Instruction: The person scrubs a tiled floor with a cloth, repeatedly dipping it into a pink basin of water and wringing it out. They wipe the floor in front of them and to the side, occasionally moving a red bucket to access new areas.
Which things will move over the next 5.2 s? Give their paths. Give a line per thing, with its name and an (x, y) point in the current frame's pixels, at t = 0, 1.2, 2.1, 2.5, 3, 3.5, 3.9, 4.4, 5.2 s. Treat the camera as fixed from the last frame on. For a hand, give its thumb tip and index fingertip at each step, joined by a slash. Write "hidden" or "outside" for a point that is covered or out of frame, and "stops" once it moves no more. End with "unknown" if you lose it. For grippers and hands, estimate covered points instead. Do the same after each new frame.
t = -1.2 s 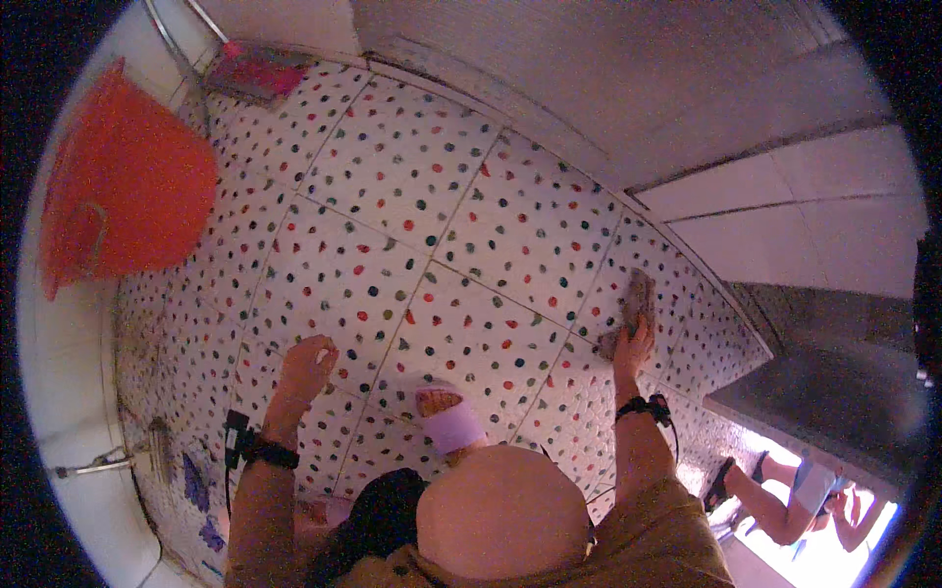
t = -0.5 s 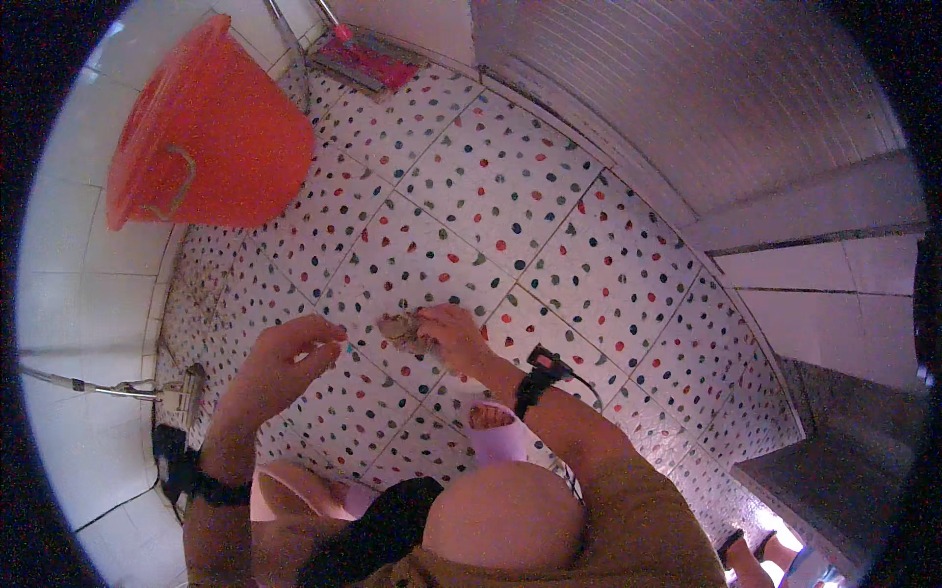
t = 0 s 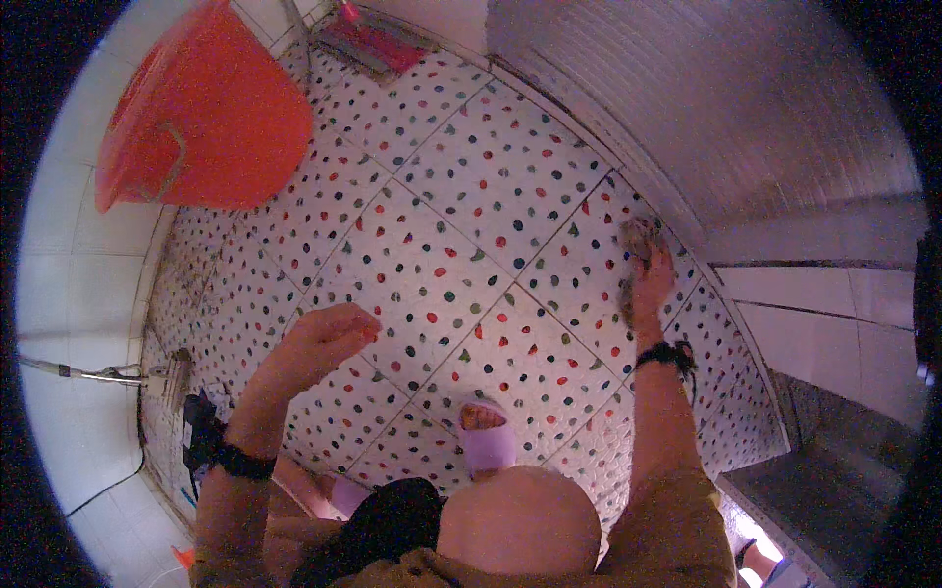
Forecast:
gray-brown cleaning cloth: (636, 257) (609, 339) (365, 338) (352, 314) (413, 213) (305, 348) (273, 401) (458, 306) (276, 404)
left hand: (364, 338)/(373, 334) (257, 356)/(282, 349) (226, 439)/(240, 431) (221, 451)/(230, 441) (252, 487)/(253, 480) (246, 464)/(247, 459) (250, 448)/(243, 441) (258, 435)/(259, 434) (271, 443)/(258, 428)
right hand: (641, 260)/(651, 238) (617, 352)/(628, 331) (379, 354)/(365, 340) (363, 314)/(350, 289) (416, 216)/(415, 194) (307, 351)/(302, 339) (287, 398)/(270, 384) (467, 314)/(464, 291) (285, 395)/(270, 387)

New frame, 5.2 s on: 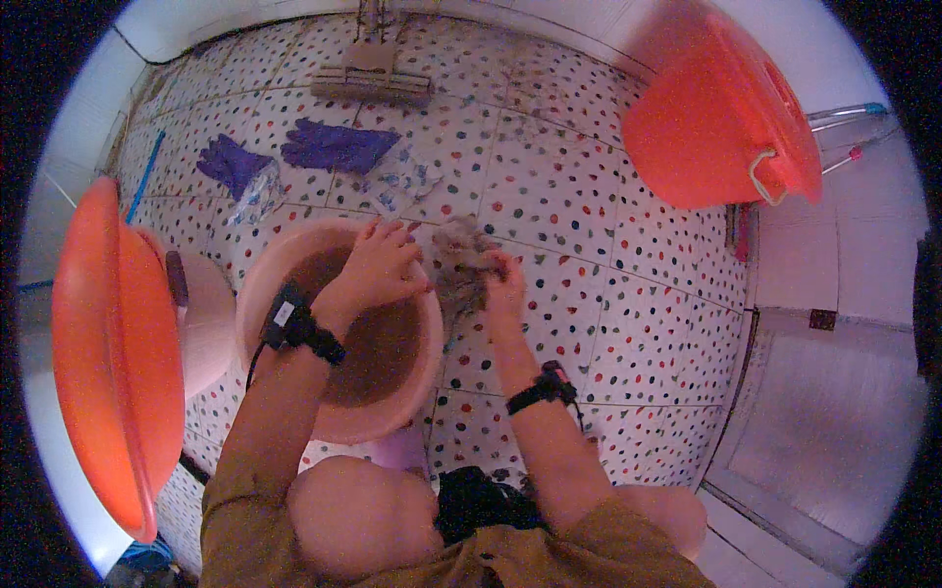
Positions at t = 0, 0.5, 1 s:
gray-brown cleaning cloth: (461, 265) (611, 258) (660, 262)
right hand: (483, 274)/(484, 252) (643, 256)/(642, 235) (692, 243)/(688, 231)

